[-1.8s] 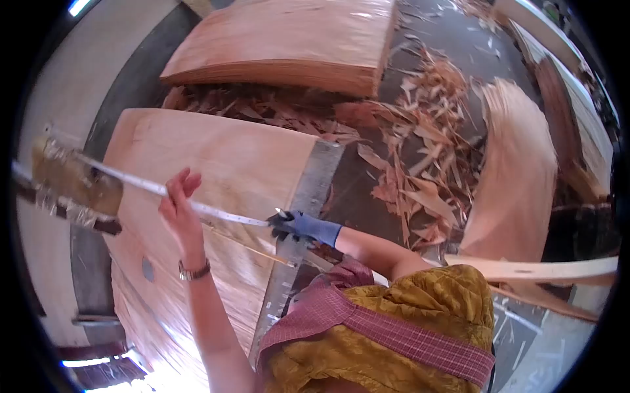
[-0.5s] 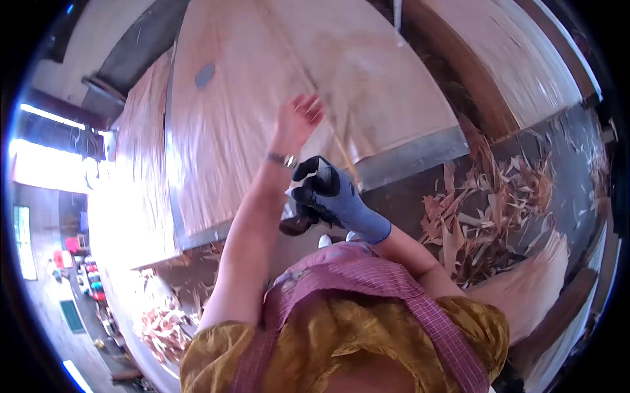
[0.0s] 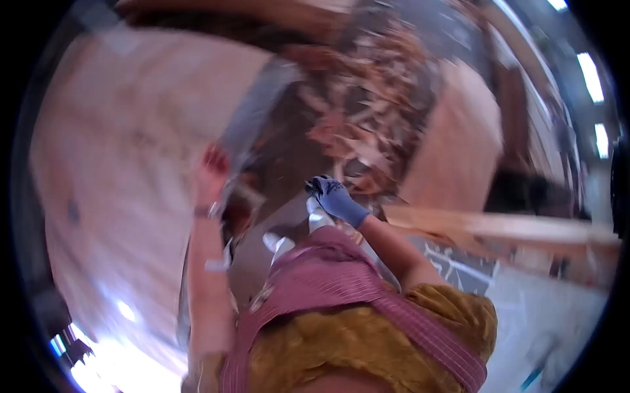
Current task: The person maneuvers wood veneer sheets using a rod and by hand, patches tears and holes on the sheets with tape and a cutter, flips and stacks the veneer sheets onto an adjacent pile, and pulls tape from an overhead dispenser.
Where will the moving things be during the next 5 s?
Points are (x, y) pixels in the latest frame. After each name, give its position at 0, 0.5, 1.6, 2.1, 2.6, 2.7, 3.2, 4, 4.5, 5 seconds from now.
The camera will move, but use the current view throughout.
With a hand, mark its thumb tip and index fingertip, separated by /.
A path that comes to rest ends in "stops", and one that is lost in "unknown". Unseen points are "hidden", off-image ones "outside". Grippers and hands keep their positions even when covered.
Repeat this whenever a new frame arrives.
narrow veneer strip: hidden (478, 251) (210, 274) (136, 367) (96, 344) (93, 345) hidden (63, 229) (64, 222) (87, 224)
white tape strip: (217, 265) (279, 249) hidden hidden hidden hidden hidden (61, 253) (56, 239) (61, 238)
metal cutter knife: hidden hidden (210, 253) (135, 373) (104, 352) (97, 353) hidden hidden (77, 257) (89, 251)
left hand: (206, 149)/(211, 146) (305, 168)/(308, 170) (235, 322)/(237, 312) (164, 375)/(154, 363) (104, 350)/(93, 342) (91, 346)/(81, 337) unknown
right hand: (311, 188)/(313, 183) (433, 197)/(436, 198) (201, 260)/(201, 257) (124, 373)/(112, 362) (99, 348)/(87, 340) (94, 348)/(81, 341) (79, 341)/(74, 336) (76, 260)/(75, 251) (79, 256)/(73, 251) (95, 235)/(104, 229)

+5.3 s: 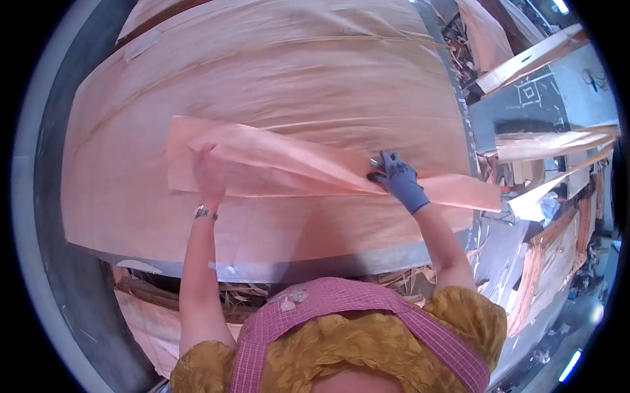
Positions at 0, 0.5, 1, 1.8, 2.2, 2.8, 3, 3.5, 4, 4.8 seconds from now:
narrow veneer strip: (325, 170) (340, 147) (315, 153) (289, 169) (265, 175) (278, 173) (273, 168) (256, 173) (298, 168) (374, 166)
white tape strip: (222, 266) (221, 217) (227, 229) (236, 246) (222, 249) (231, 250) (231, 251) (226, 247) (239, 243) (241, 243)
metal cutter knife: (376, 163) hidden hidden (231, 168) (247, 182) (271, 201) (323, 180) (298, 157) (275, 137) hidden
left hand: (220, 162)/(213, 145) (248, 107)/(250, 103) (252, 182)/(255, 169) (211, 186)/(201, 173) (192, 173)/(189, 162) (210, 173)/(191, 160) (209, 174)/(191, 161) (207, 167)/(187, 141) (235, 154)/(225, 134) (255, 175)/(247, 146)
right hand: (371, 176)/(385, 154) (417, 133)/(422, 127) (418, 192)/(417, 180) (240, 179)/(241, 173) (215, 175)/(215, 167) (284, 203)/(283, 197) (329, 181)/(329, 178) (206, 152)/(204, 149) (280, 141)/(282, 133) (394, 198)/(406, 177)

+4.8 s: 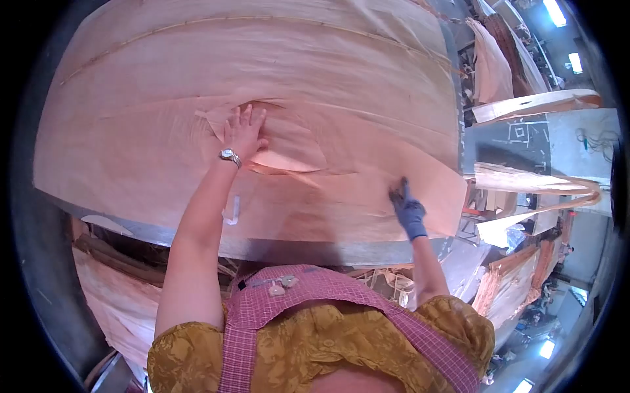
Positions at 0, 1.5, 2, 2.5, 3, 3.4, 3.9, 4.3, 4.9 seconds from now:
narrow veneer strip: (379, 162) (439, 191) hidden hidden hidden hidden hidden hidden hidden
white tape strip: (234, 213) (233, 210) (232, 213) (234, 213) (235, 214) (275, 209) (259, 103) (267, 115) (326, 166)
metal cutter knife: hidden hidden (320, 137) (286, 164) (246, 199) (301, 207) (279, 99) (282, 105) (347, 171)
left hand: (264, 144)/(264, 111) (268, 143)/(267, 109) (261, 142)/(259, 105) (261, 144)/(259, 108) (264, 144)/(262, 108) (263, 143)/(259, 107) (260, 142)/(250, 105) (258, 144)/(259, 103) (262, 133)/(274, 112)
right hand: (392, 195)/(406, 179) (449, 184)/(456, 180) (325, 141)/(329, 139) (405, 148)/(408, 143) (243, 222)/(237, 217) (297, 218)/(294, 217) (267, 107)/(264, 110) (274, 118)/(275, 121) (336, 173)/(331, 176)

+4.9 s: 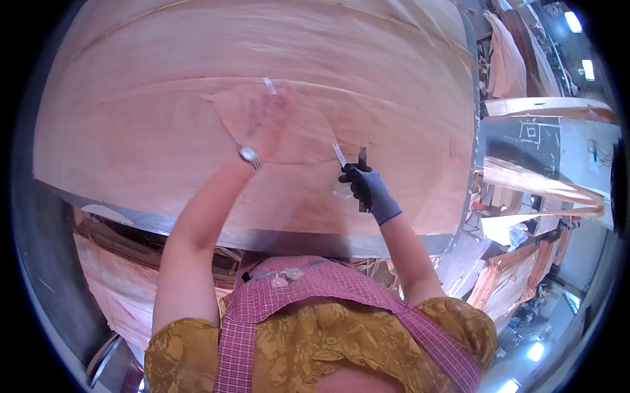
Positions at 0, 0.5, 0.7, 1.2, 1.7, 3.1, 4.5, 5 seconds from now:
large veneer sheet: (266, 74) (266, 74) (266, 74) (266, 74) (266, 74) (266, 74) (246, 29) (246, 36)
white tape strip: (341, 157) (364, 159) (331, 120) (341, 127) (233, 102) (235, 145) hidden hidden
metal cutter knife: (362, 163) (369, 156) (344, 108) (356, 122) (250, 91) (252, 125) (505, 153) (494, 151)
curved veneer scrap: hidden hidden hidden hidden hidden hidden (248, 114) (283, 112)
left hand: (272, 119)/(286, 96) (334, 180)/(344, 161) (334, 173)/(339, 149) (328, 135)/(329, 115) (199, 112)/(187, 96) (233, 164)/(221, 142) (272, 133)/(233, 114) (271, 114)/(247, 97)
right hand: (350, 165)/(345, 168) (366, 160)/(376, 165) (339, 123)/(342, 125) (347, 132)/(347, 136) (245, 104)/(246, 105) (247, 138)/(260, 127) (507, 164)/(511, 151) (497, 158)/(501, 146)

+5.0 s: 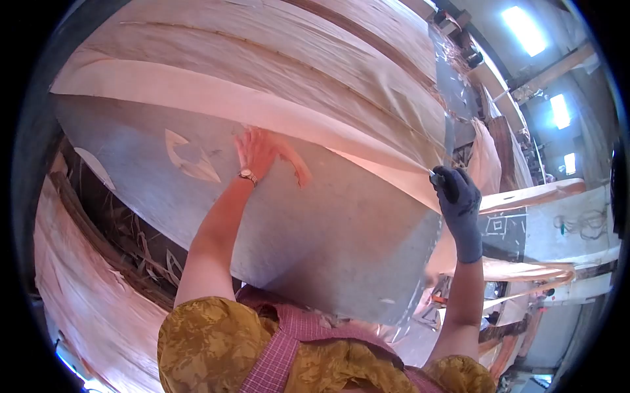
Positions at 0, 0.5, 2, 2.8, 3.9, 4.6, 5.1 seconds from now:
large veneer sheet: (276, 88) (275, 92) (327, 163) (327, 163) (327, 163) (327, 154) (333, 152)
metal cutter knife: (436, 177) hidden (462, 330) (462, 247) hidden hidden hidden
long thin wooden rod: (281, 56) (281, 56) (281, 56) (281, 56) (423, 334) (422, 323) (419, 314)
left hand: (275, 150)/(262, 130) (267, 130)/(258, 112) (414, 355)/(413, 353) (415, 271)/(411, 262) (418, 282)/(412, 304) (409, 284)/(400, 310) (421, 275)/(416, 282)
right hand: (439, 183)/(441, 172) (448, 177)/(446, 159) (461, 332)/(466, 326) (460, 257)/(460, 252) (455, 251)/(449, 249) (459, 241)/(454, 238) (458, 248)/(453, 246)

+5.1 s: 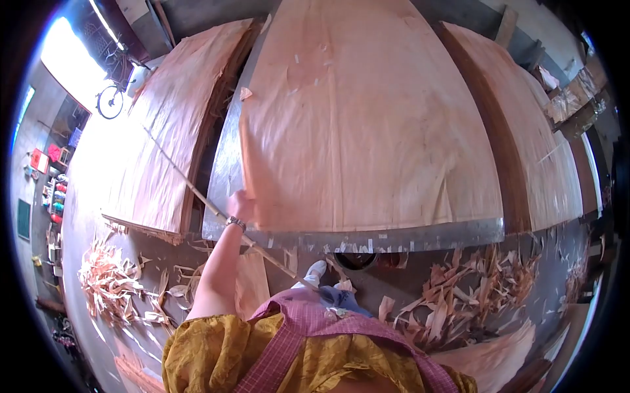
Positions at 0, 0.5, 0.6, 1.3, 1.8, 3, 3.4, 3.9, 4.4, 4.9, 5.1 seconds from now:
large veneer sheet: (359, 123) (371, 112) (366, 112) (393, 115) (456, 122) (532, 146) (530, 147) (528, 150) (522, 158) (519, 160) (517, 162)
oval veneer patch: (307, 73) hidden hidden hidden (471, 87) (553, 116) (550, 130) (546, 136) stops
metal cutter knife: hidden hidden hidden (449, 205) (552, 214) (588, 196) (582, 199) (574, 203) (568, 209) (565, 211) (563, 215)
long thin wooden rod: (209, 204) (359, 226) (375, 246) hidden hidden hidden hidden hidden hidden hidden hidden
left hand: (256, 198)/(247, 196) (259, 157)/(256, 153) (242, 172)/(240, 170) (290, 198)/(287, 197) (473, 191)/(470, 190) (548, 197)/(548, 198) (546, 199)/(546, 201) (548, 205)/(548, 206) (543, 211)/(542, 213) (545, 214)/(545, 217) (544, 217)/(544, 219)
right hand: (320, 300)/(321, 292) (382, 302)/(389, 294) (385, 299)/(393, 292) (442, 208)/(437, 207) (551, 210)/(548, 216) (587, 195)/(584, 197) (581, 197)/(579, 198) (573, 202)/(572, 205) (567, 208)/(567, 210) (564, 210)/(564, 212) (563, 213)/(561, 214)

